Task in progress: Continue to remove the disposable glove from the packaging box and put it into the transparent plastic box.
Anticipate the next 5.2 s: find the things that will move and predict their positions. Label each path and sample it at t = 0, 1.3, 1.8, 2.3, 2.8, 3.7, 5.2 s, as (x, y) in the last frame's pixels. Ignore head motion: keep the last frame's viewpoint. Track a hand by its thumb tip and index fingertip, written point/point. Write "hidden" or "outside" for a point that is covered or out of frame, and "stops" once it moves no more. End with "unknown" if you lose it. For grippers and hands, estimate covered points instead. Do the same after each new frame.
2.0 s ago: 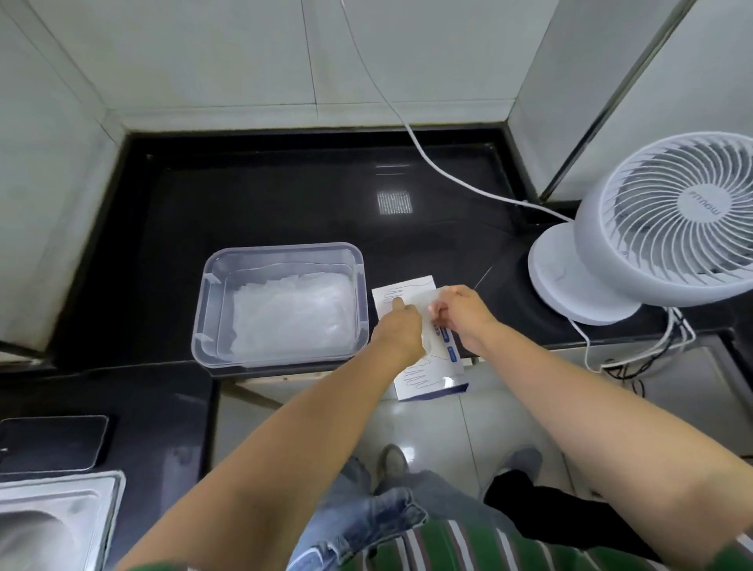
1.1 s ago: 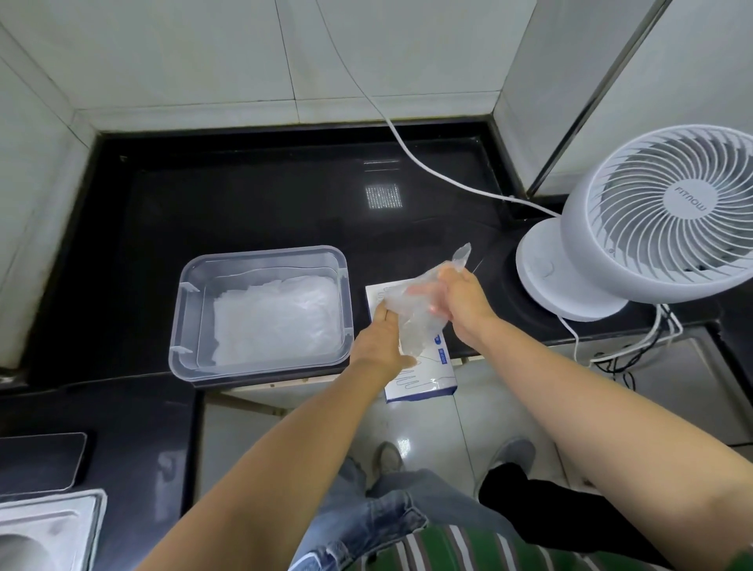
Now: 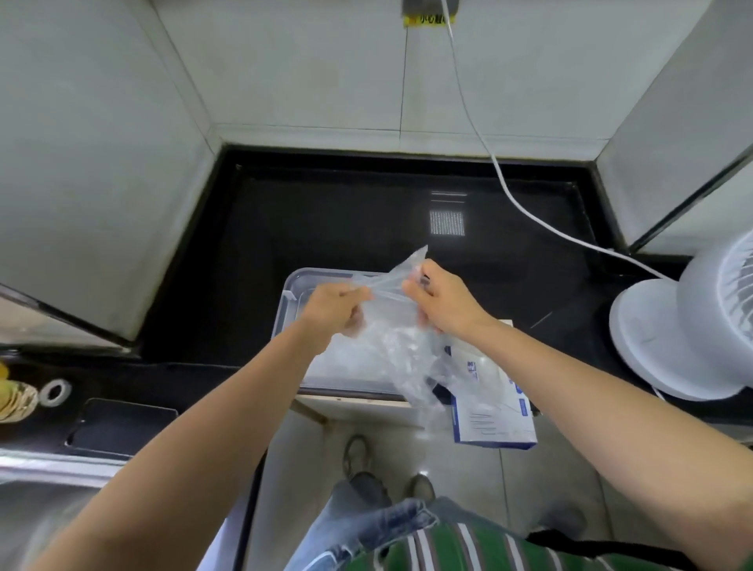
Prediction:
clear disposable glove: (398, 327) (362, 341) (365, 340) (365, 345) (370, 339) hidden hidden
clear disposable glove: hidden hidden hidden hidden hidden (489, 368) (444, 309)
left hand: (370, 289)/(368, 307) (348, 378)/(347, 325) (348, 370)/(350, 314) (353, 373)/(351, 317) (346, 309)/(342, 314) (483, 410)/(468, 354) (428, 284)/(434, 295)
right hand: (406, 279)/(419, 290) (350, 354)/(352, 333) (366, 359)/(357, 363) (384, 355)/(394, 313) (404, 278)/(394, 284) (492, 369)/(487, 380) (442, 330)/(447, 283)

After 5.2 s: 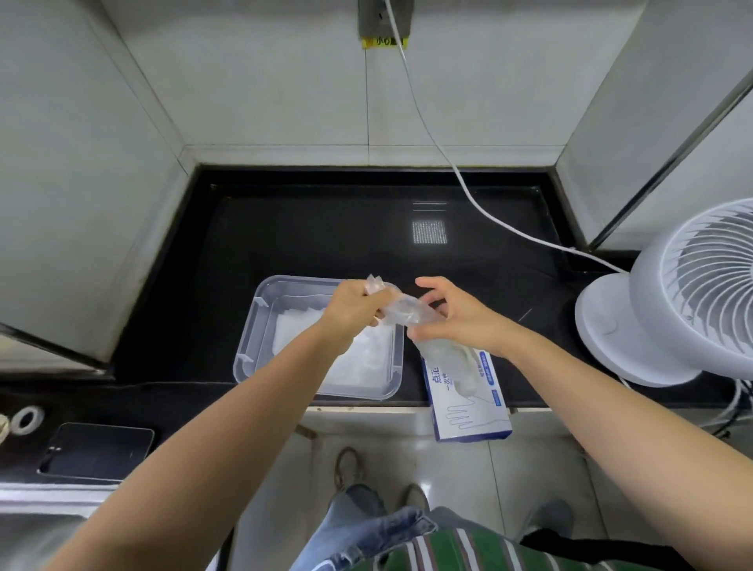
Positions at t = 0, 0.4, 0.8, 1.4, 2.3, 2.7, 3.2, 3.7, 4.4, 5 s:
clear disposable glove: (407, 311) (387, 310) (358, 324) (342, 336) (336, 338) (334, 350) (340, 344) (349, 350) hidden hidden
clear disposable glove: hidden hidden hidden hidden hidden hidden hidden hidden (457, 374) (463, 331)
left hand: (393, 288)/(399, 298) (354, 297)/(348, 333) (338, 299)/(342, 310) (296, 316)/(297, 303) (316, 383)/(318, 332) (315, 388)/(321, 324) (318, 386)/(323, 324) (346, 315)/(344, 323) (455, 406)/(438, 350) (445, 372)/(447, 365)
right hand: (408, 331)/(412, 286) (398, 290)/(406, 289) (360, 302)/(369, 294) (330, 317)/(314, 312) (338, 366)/(330, 369) (348, 344)/(353, 324) (368, 376)/(370, 383) (432, 308)/(429, 319) (464, 367)/(459, 374) (470, 326)/(472, 313)

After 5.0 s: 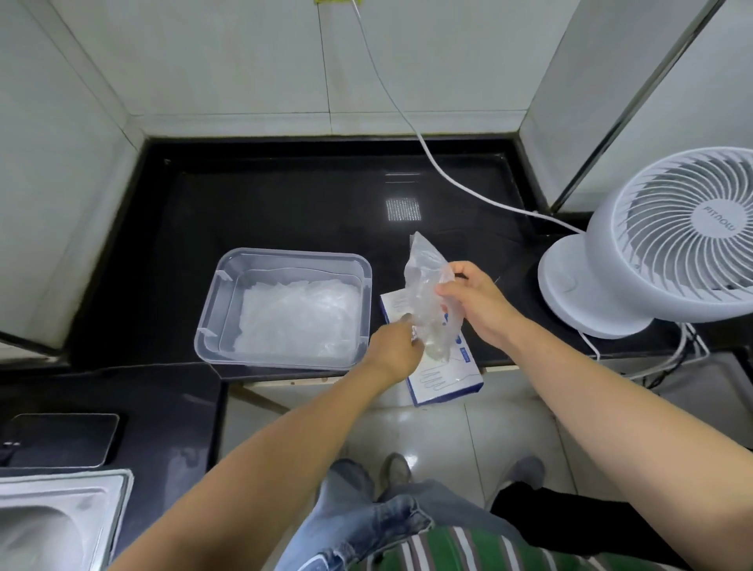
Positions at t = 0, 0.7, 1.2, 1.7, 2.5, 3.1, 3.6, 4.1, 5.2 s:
clear disposable glove: (429, 294) (345, 265) (344, 273) (316, 309) (307, 310) (305, 322) (307, 322) (308, 325) hidden
left hand: (413, 335)/(416, 329) (340, 282)/(363, 264) (274, 253)/(300, 280) (282, 274)/(283, 287) (280, 301)/(287, 279) (272, 346)/(275, 293) (289, 358)/(293, 298) (286, 361)/(294, 298) (422, 355)/(415, 324)
right hand: (435, 289)/(437, 276) (371, 252)/(361, 281) (351, 250)/(339, 251) (339, 277)/(348, 281) (310, 352)/(292, 317) (317, 332)/(326, 299) (307, 332)/(294, 324) (324, 317)/(334, 291) (437, 336)/(432, 340)

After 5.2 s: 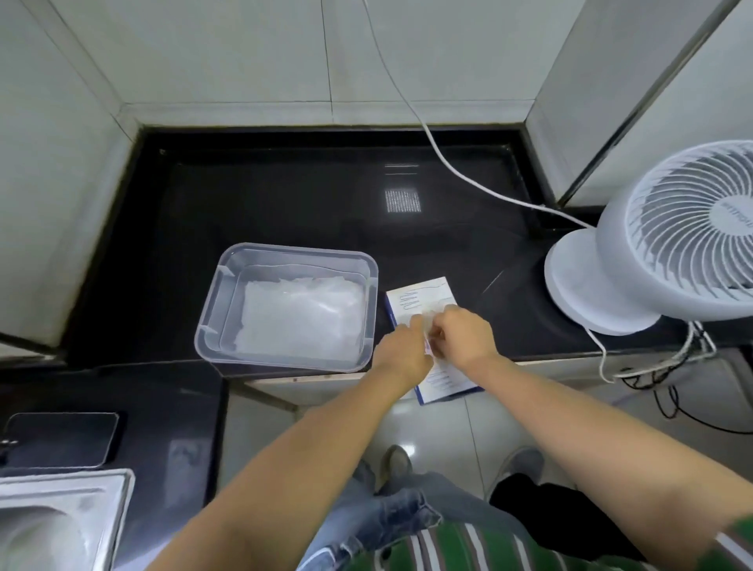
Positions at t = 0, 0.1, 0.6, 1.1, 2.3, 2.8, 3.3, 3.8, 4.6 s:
clear disposable glove: hidden (431, 321) (438, 293) (440, 285) (326, 319) (321, 324) (301, 315) (306, 321) (306, 323)
left hand: (428, 353)/(421, 322) (434, 362)/(418, 315) (430, 359)/(416, 305) (410, 280)/(419, 281) (295, 273)/(296, 288) (267, 286)/(256, 260) (267, 306)/(261, 271) (283, 316)/(293, 290) (284, 357)/(293, 296)
right hand: (443, 334)/(437, 337) (438, 329)/(436, 342) (437, 308)/(439, 311) (438, 293)/(426, 281) (339, 285)/(345, 292) (308, 274)/(291, 283) (307, 319)/(294, 317) (320, 331)/(310, 292) (316, 314)/(319, 291)

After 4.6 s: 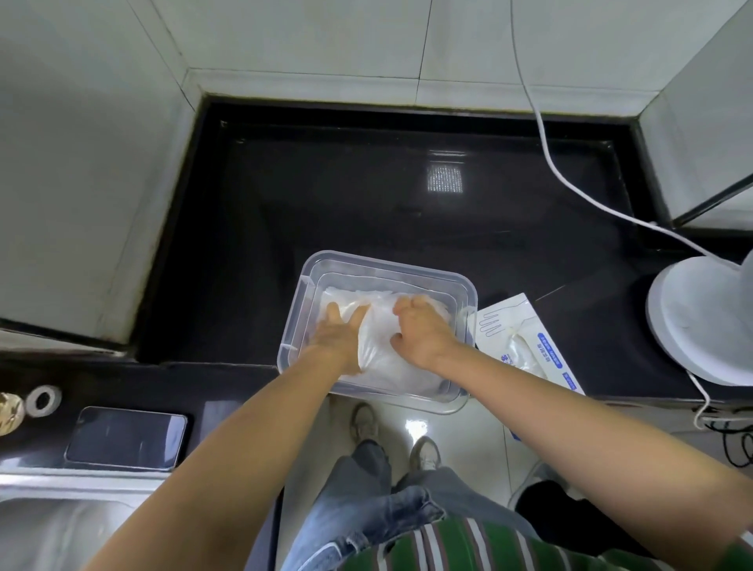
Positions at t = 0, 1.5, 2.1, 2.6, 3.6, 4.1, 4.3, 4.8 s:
white and blue glove packaging box: (529, 361) (506, 359) (501, 360) (499, 359) (500, 360) (497, 360) (497, 360) (508, 366)
clear disposable glove: hidden hidden (511, 353) (525, 363) (556, 359) (569, 359) (556, 368) (606, 344)
left hand: (353, 370)/(364, 303) (515, 392)/(520, 358) (512, 392)/(485, 332) (514, 395)/(484, 334) (513, 395)/(486, 334) (512, 393)/(486, 333) (512, 394)/(486, 334) (543, 366)/(528, 340)
right hand: (395, 332)/(396, 304) (511, 365)/(501, 353) (519, 366)/(509, 354) (527, 351)/(529, 347) (570, 328)/(571, 337) (619, 326)/(615, 334) (573, 335)/(569, 331) (620, 315)/(612, 300)

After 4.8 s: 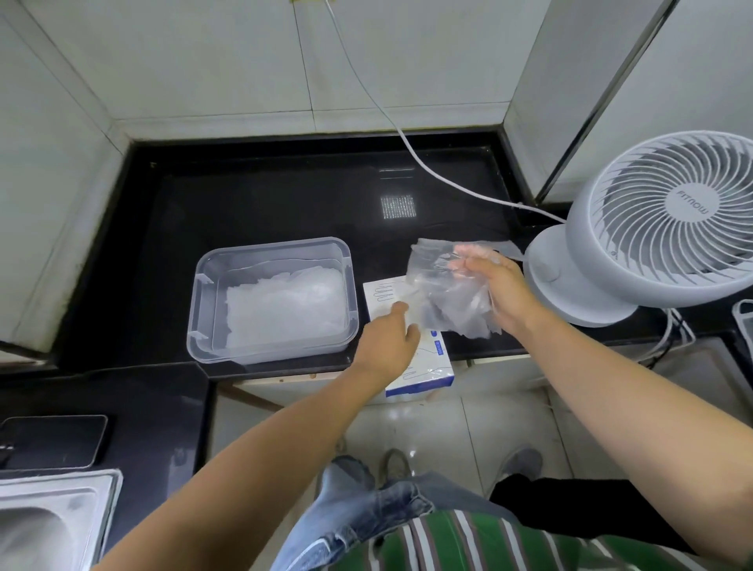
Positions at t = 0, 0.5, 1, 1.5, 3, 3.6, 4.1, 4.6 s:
clear disposable glove: (447, 286) (387, 291) (302, 291) (284, 296) (290, 312) (300, 309) hidden hidden
clear disposable glove: (464, 304) (443, 317) (455, 317) (455, 317) (455, 317) (455, 317) (455, 317) (418, 274)
left hand: (412, 318)/(404, 302) (377, 249)/(384, 267) (268, 262)/(278, 282) (241, 301)/(240, 272) (283, 346)/(278, 291) (285, 274)/(278, 275) (395, 314)/(399, 308) (386, 300)/(394, 297)
right hand: (457, 262)/(452, 252) (397, 274)/(382, 249) (344, 269)/(341, 254) (285, 319)/(278, 303) (298, 311)/(299, 307) (341, 243)/(335, 253) (426, 326)/(424, 331) (416, 263)/(421, 271)

